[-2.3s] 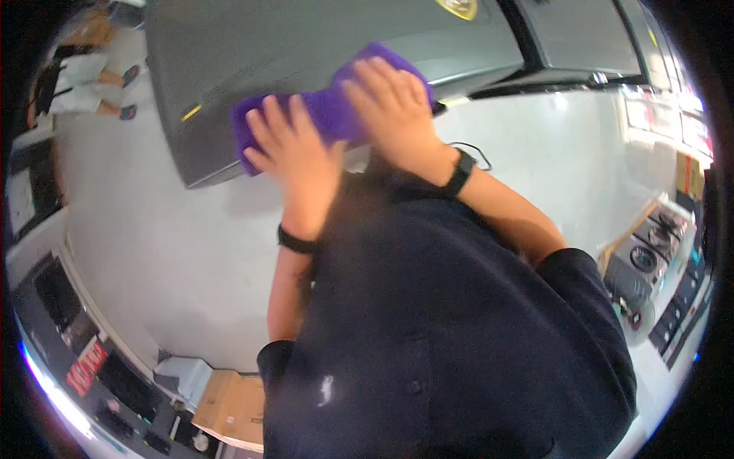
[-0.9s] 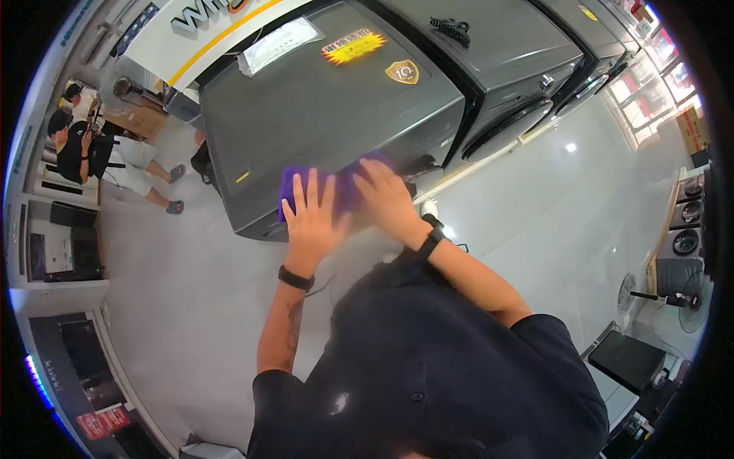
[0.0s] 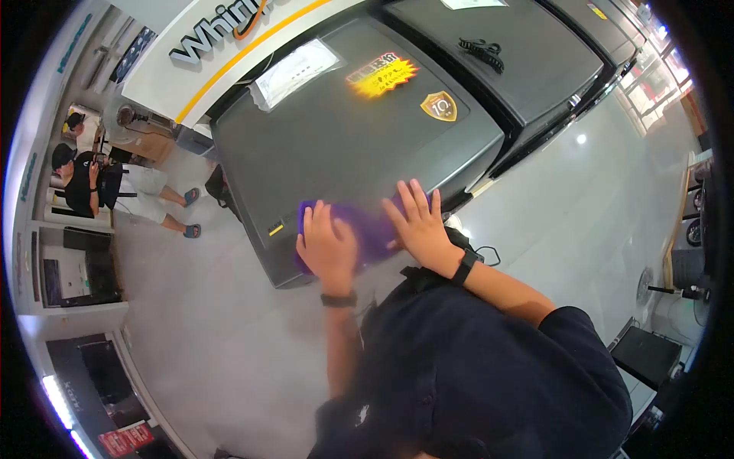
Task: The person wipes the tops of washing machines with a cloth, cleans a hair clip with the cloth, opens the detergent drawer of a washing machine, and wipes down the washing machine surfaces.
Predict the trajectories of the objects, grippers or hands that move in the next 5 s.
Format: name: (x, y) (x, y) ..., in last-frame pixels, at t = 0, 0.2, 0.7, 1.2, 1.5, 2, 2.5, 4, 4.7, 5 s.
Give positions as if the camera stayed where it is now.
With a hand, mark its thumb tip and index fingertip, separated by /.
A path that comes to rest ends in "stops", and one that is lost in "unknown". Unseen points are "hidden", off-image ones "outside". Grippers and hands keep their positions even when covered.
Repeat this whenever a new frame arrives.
purple cloth: (361, 232) (361, 233) (369, 234) (441, 176) (452, 164) (391, 207) (488, 132) (528, 98) (522, 99) (522, 99)
black hair claw clip: (482, 53) (482, 53) (482, 53) (482, 53) (482, 53) (482, 53) (482, 53) (529, 53) (522, 54) (520, 54)
left hand: (334, 222)/(325, 207) (333, 224)/(325, 209) (353, 215)/(332, 202) (461, 179)/(433, 151) (468, 169)/(444, 146) (405, 197)/(386, 177) (496, 132)/(477, 112) (535, 113)/(529, 93) stops
right hand: (392, 244)/(385, 201) (394, 245)/(385, 201) (416, 223)/(397, 203) (472, 161)/(475, 126) (477, 154)/(477, 114) (440, 198)/(423, 181) (505, 94)/(496, 82) (546, 72)/(548, 63) (537, 73)/(540, 65) (538, 73)/(541, 66)

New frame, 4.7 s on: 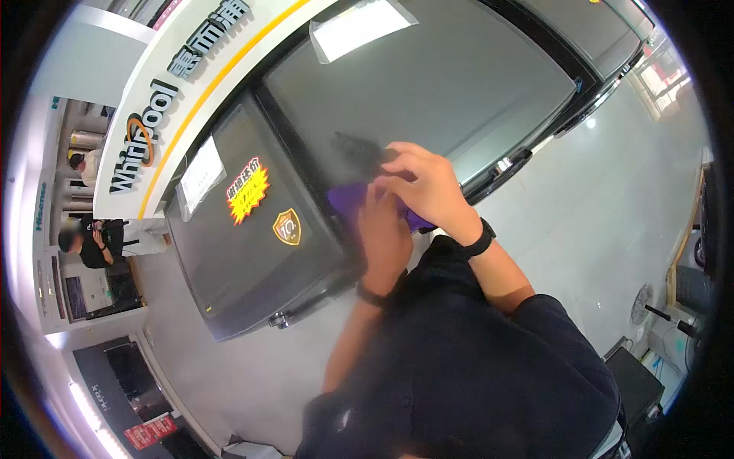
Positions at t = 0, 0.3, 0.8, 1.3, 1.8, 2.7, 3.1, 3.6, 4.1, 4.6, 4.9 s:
purple cloth: (378, 207) (378, 207) (399, 200) (422, 203) (381, 214) (394, 207) (386, 213) (367, 213) (378, 201) (361, 238) (365, 235)
black hair claw clip: (365, 153) (364, 153) (400, 132) (452, 134) (391, 171) (394, 143) (379, 143) (348, 167) (388, 118) (443, 96) (371, 197)
left hand: (400, 218)/(394, 186) (398, 221)/(394, 189) (398, 211)/(387, 189) (392, 218)/(377, 198) (380, 245)/(359, 213) (390, 228)/(367, 209) (372, 226)/(355, 214) (357, 217)/(347, 203) (346, 213)/(341, 202) (341, 246)/(345, 215) (336, 234)/(347, 208)
right hand: (386, 180)/(392, 165) (390, 177)/(396, 165) (416, 147)/(425, 128) (454, 159)/(445, 137) (402, 184)/(404, 172) (399, 169)/(399, 146) (393, 164)/(399, 154) (371, 170)/(371, 170) (399, 135)/(410, 106) (449, 123)/(450, 96) (385, 211)/(369, 173)

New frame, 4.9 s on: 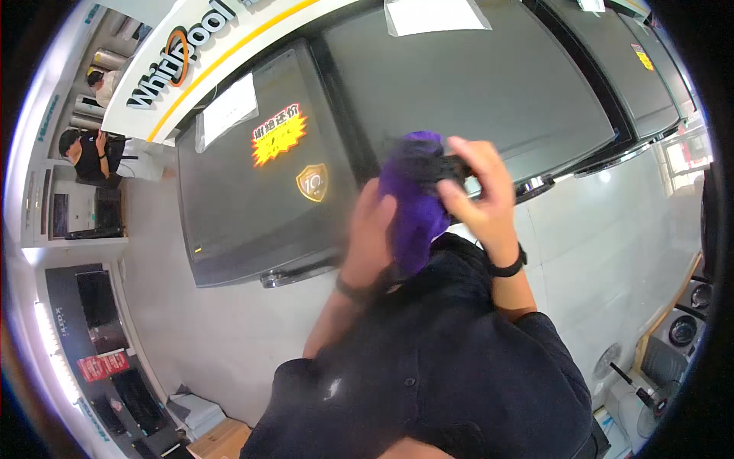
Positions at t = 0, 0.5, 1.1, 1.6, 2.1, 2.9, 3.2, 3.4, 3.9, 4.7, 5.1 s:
purple cloth: (413, 204) (357, 184) (388, 197) (373, 200) (350, 193) (313, 194) (345, 222) (362, 224) (355, 230) (357, 231) (366, 229)
black hair claw clip: (436, 168) (397, 186) (419, 169) (410, 175) (396, 202) (368, 225) (400, 214) (414, 217) (406, 248) (425, 221) (433, 204)
left hand: (387, 195)/(399, 174) (332, 190)/(347, 161) (392, 203)/(391, 192) (356, 195)/(363, 179) (325, 194)/(339, 178) (338, 213)/(327, 199) (343, 221)/(334, 212) (355, 223)/(348, 212) (344, 238)/(349, 209) (353, 250)/(342, 219) (338, 235)/(329, 211)
right hand: (446, 185)/(445, 143) (400, 215)/(411, 204) (408, 197)/(416, 158) (405, 199)/(418, 136) (398, 222)/(388, 179) (376, 235)/(363, 203) (394, 234)/(399, 192) (404, 232)/(441, 167) (398, 264)/(410, 220) (393, 248)/(406, 206) (455, 226)/(430, 173)

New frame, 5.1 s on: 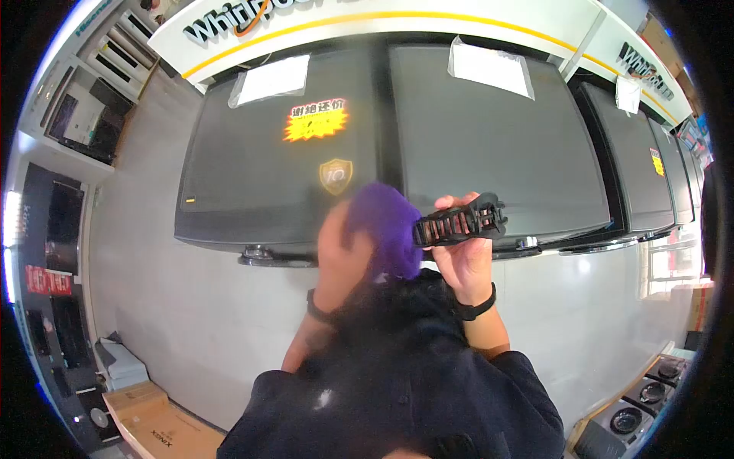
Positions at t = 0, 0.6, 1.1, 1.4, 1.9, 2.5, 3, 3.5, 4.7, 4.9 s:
purple cloth: (384, 229) (394, 236) (382, 213) (386, 209) (384, 192) (415, 168) (454, 183) (465, 195) (458, 213) (432, 209)
black hair claw clip: (461, 221) (496, 220) (438, 220) (436, 224) (432, 217) (477, 187) (509, 218) (520, 218) (519, 221) (491, 213)
left hand: (355, 227)/(356, 202) (372, 245)/(381, 218) (361, 226)/(357, 199) (379, 214)/(368, 185) (384, 188)/(368, 170) (413, 194)/(391, 162) (455, 232)/(478, 206) (435, 224)/(452, 187) (418, 216)/(436, 192) (406, 211)/(407, 184)
right hand: (477, 244)/(464, 197) (525, 209)/(491, 201) (441, 238)/(449, 204) (416, 234)/(427, 204) (416, 232)/(427, 193) (468, 201)/(496, 175) (480, 202)/(515, 190) (538, 205)/(534, 187) (567, 201)/(541, 167) (534, 190)/(514, 165)

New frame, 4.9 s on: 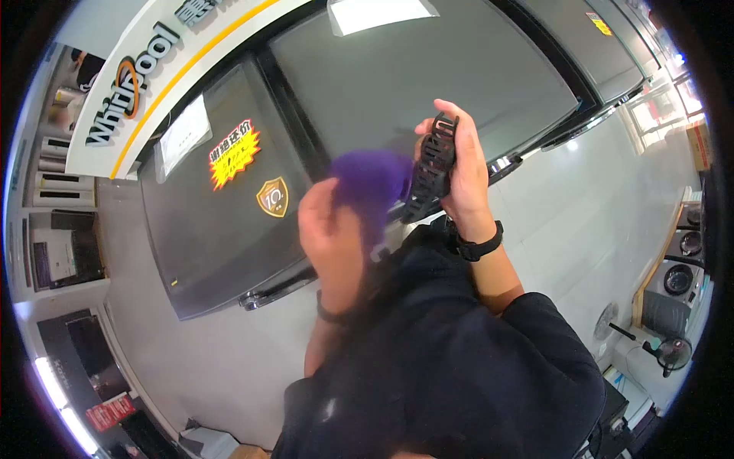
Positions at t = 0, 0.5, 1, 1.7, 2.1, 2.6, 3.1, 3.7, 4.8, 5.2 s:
purple cloth: (368, 193) (350, 178) (323, 202) (316, 219) (330, 215) (334, 228) (344, 216) (358, 186) (371, 184) (362, 182)
black hair claw clip: (432, 168) (424, 155) (416, 144) (426, 130) (428, 134) (410, 139) (403, 130) (404, 160) (416, 171) (444, 142)
left hand: (342, 209)/(329, 182) (336, 210)/(304, 170) (294, 222)/(261, 202) (291, 240)/(270, 218) (312, 235)/(294, 211) (316, 242)/(303, 217) (340, 239)/(329, 215) (352, 184)/(346, 166) (371, 176)/(347, 148) (345, 153)/(336, 147)
right hand: (469, 119)/(435, 101) (354, 206)/(336, 165) (409, 128)/(410, 110) (437, 119)/(429, 104) (439, 143)/(443, 137) (410, 168)/(423, 158) (408, 157)/(412, 138) (435, 147)/(428, 162) (441, 152)/(431, 147) (451, 121)/(453, 118)

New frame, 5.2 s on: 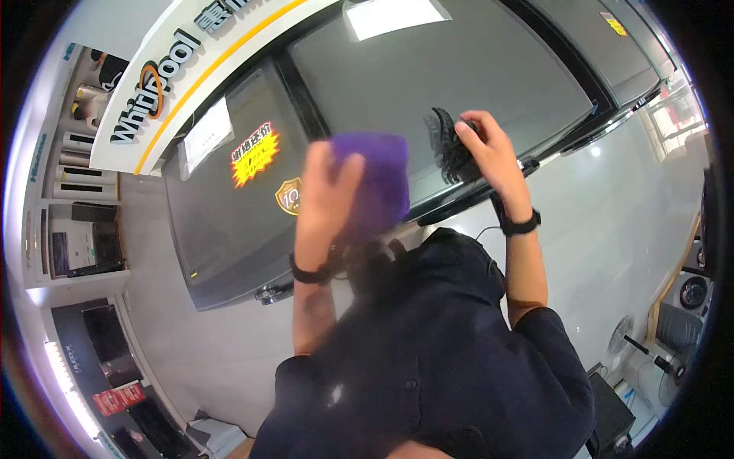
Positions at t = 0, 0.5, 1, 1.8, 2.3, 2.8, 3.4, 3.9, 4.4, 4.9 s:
purple cloth: (370, 184) (373, 171) (376, 187) (345, 206) (359, 225) (335, 190) (339, 195) (338, 198) (329, 196) (339, 195)
black hair claw clip: (454, 146) (420, 133) stops
left hand: (354, 156)/(347, 150) (344, 147)/(374, 131) (359, 197)/(370, 179) (309, 234)/(296, 213) (292, 249)/(290, 236) (280, 216)/(276, 203) (307, 222)/(288, 201) (300, 243)/(291, 229) (303, 250)/(293, 232) (352, 208)/(337, 178)
right hand: (459, 125)/(463, 122) (412, 172)/(411, 114) (417, 163)/(402, 138) (405, 189)/(386, 178) (411, 191)/(408, 173) (390, 137)/(380, 129) (390, 153)/(370, 141) (413, 144)/(399, 137) (413, 169)/(403, 165) (442, 166)/(423, 153)

